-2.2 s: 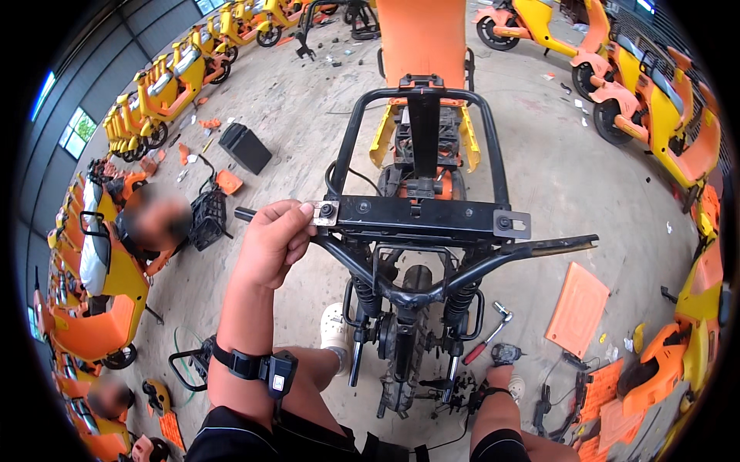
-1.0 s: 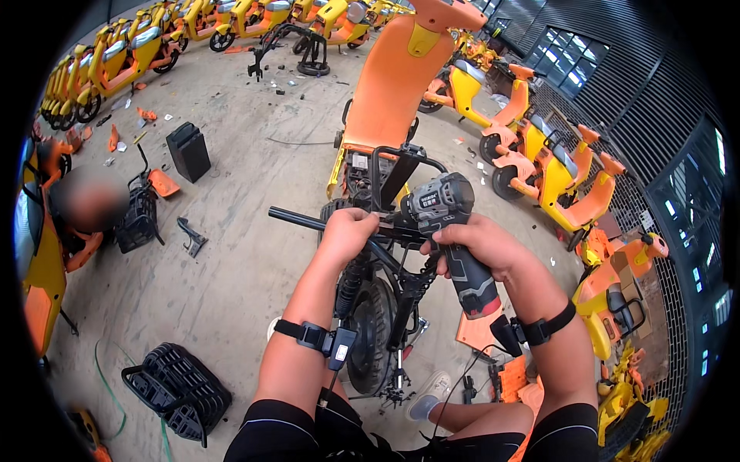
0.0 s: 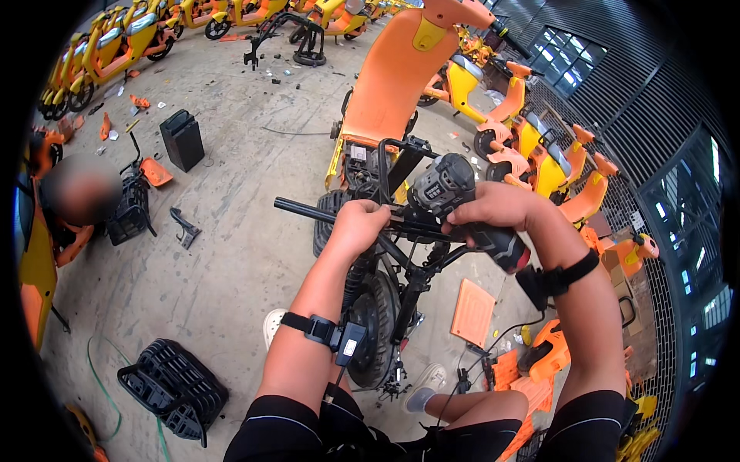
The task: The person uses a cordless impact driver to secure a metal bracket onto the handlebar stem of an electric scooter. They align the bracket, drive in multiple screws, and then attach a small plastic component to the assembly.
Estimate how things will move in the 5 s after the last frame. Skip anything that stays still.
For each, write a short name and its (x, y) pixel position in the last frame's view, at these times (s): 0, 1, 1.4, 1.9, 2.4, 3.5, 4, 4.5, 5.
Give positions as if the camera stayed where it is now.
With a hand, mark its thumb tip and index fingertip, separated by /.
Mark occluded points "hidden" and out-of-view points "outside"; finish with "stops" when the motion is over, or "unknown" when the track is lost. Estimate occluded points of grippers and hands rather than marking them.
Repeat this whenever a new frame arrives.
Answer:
grey cordless impact driver: (460, 206) (445, 171) (446, 173) (445, 174) stops
right hand: (451, 220)/(446, 222) (458, 200)/(459, 145) (458, 202)/(462, 147) (456, 202)/(460, 148) (453, 191)/(451, 147) (451, 192)/(448, 139) (446, 192)/(440, 141) (447, 192)/(436, 139) (445, 191)/(452, 132)

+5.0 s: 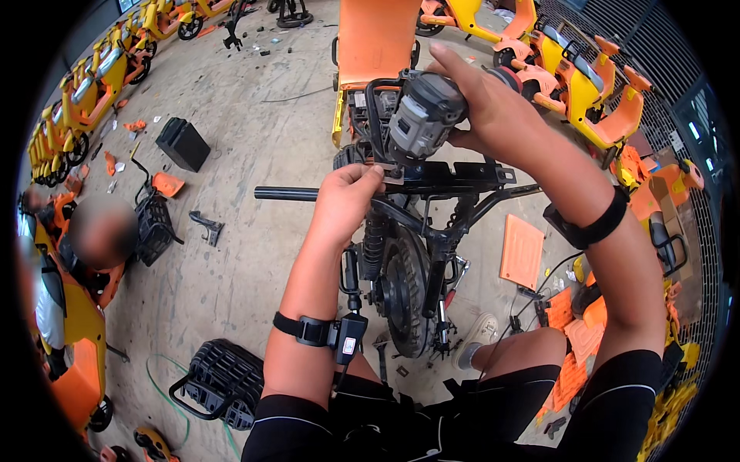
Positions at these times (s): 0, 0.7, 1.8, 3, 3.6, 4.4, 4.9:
right hand: (455, 132)/(435, 52) (452, 117)/(424, 70) (451, 130)/(435, 78) (471, 143)/(447, 86) (471, 161)/(470, 115) (470, 161)/(478, 128) (467, 152)/(481, 119)

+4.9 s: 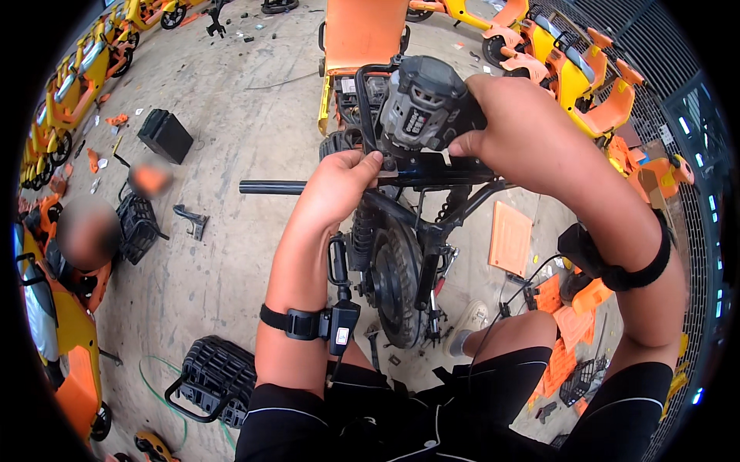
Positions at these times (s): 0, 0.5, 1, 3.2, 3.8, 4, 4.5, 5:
grey cordless impact driver: (439, 106) (438, 110) (438, 112) (503, 96) (514, 207) (513, 212) (468, 138) (538, 106)
left hand: (383, 152)/(377, 175) (380, 152)/(374, 179) (381, 152)/(377, 176) (372, 155)/(369, 186) (370, 155)/(366, 181) (365, 156)/(365, 183) (368, 156)/(367, 180) (346, 150)/(355, 171)
right hand: (465, 146)/(480, 111) (463, 140)/(473, 104) (466, 137)/(475, 106) (480, 134)/(495, 85) (487, 214)/(492, 206) (484, 219)/(491, 205) (462, 173)/(494, 140) (527, 118)/(531, 111)

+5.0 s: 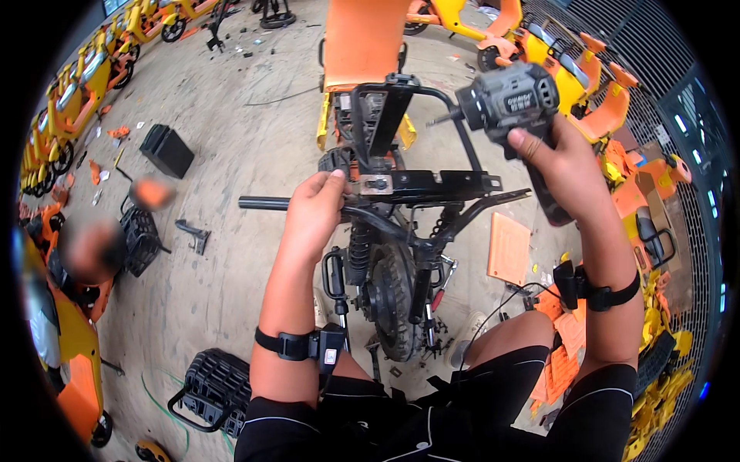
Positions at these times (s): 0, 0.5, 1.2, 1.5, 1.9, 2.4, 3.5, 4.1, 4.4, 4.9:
grey cordless impact driver: (523, 119) (450, 124) (438, 136) (436, 135) (423, 136) (428, 123) (431, 131) (417, 130) stops
left hand: (340, 169)/(349, 189) (362, 171)/(360, 194) (362, 173)/(365, 192) (364, 173)/(365, 193) (365, 174)/(365, 194) (376, 163)/(378, 182) (364, 160)/(365, 176) (362, 159)/(360, 177) stops
right hand: (512, 133)/(516, 125) (453, 161)/(488, 141) (445, 169)/(479, 149) (441, 168)/(479, 153) (423, 179)/(468, 162) (418, 166)/(452, 163) (446, 179)/(477, 145) (456, 165)/(464, 144) (456, 160)/(463, 140) (448, 169)/(464, 136)

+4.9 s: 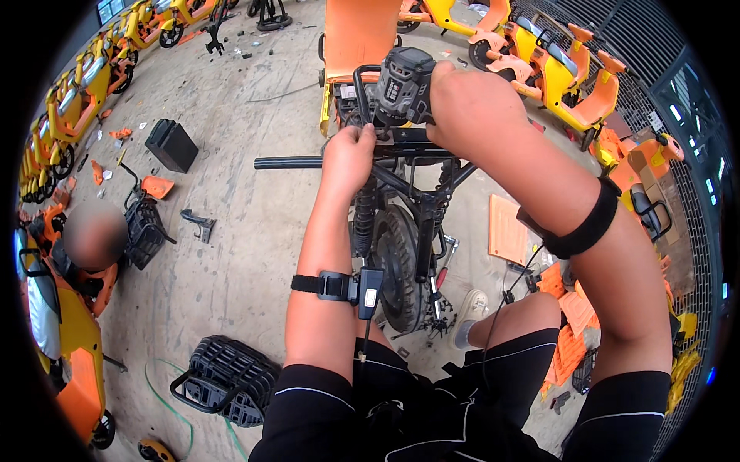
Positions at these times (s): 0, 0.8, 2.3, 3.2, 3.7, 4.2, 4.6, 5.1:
grey cordless impact driver: (416, 85) (419, 86) (438, 104) (434, 109) (427, 92) (423, 104) (422, 106) (417, 101)
left hand: (369, 125)/(366, 144) (366, 125)/(364, 144) (380, 128)/(377, 151) (375, 133)/(376, 148) (376, 130)/(377, 150) (370, 136)/(376, 155) (372, 131)/(374, 149) (367, 128)/(370, 148)
right hand: (445, 120)/(456, 91) (438, 125)/(459, 92) (427, 125)/(427, 131) (441, 142)/(442, 144) (443, 119)/(428, 119) (454, 127)/(445, 126) (461, 114)/(446, 111) (459, 108)/(442, 107)

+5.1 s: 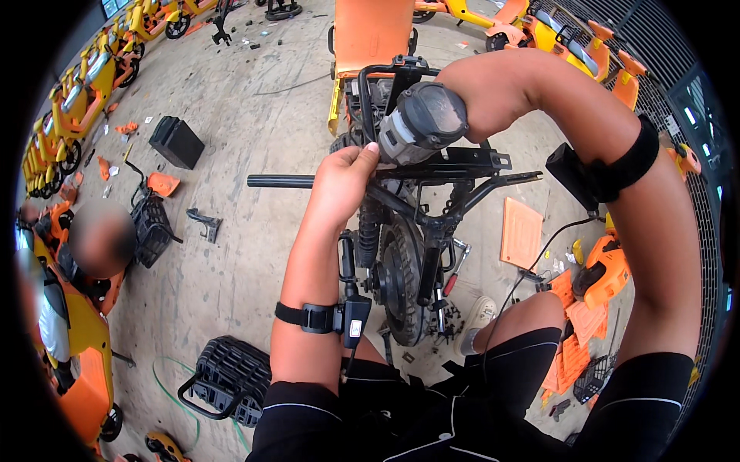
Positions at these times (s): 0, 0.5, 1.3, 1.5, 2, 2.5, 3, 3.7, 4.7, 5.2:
grey cordless impact driver: (430, 119) (431, 123) (442, 123) (445, 124) (445, 130) (449, 131) (447, 124) (451, 122) (471, 137) (474, 176)
left hand: (374, 144)/(377, 165) (343, 146)/(353, 171) (375, 152)/(378, 173) (376, 148)/(377, 173) (375, 149)/(375, 172) (375, 146)/(377, 165) (374, 145)/(374, 166) (377, 149)/(377, 164) (379, 145)/(374, 160) (373, 139)/(378, 156)
right hand: (479, 131)/(459, 125) (464, 143)/(442, 121) (454, 158)/(467, 159) (447, 163)/(460, 166) (440, 168)/(456, 172) (442, 167)/(459, 169) (441, 159)/(462, 165) (446, 157)/(450, 157) (456, 170)/(445, 156) (458, 193)/(443, 181)

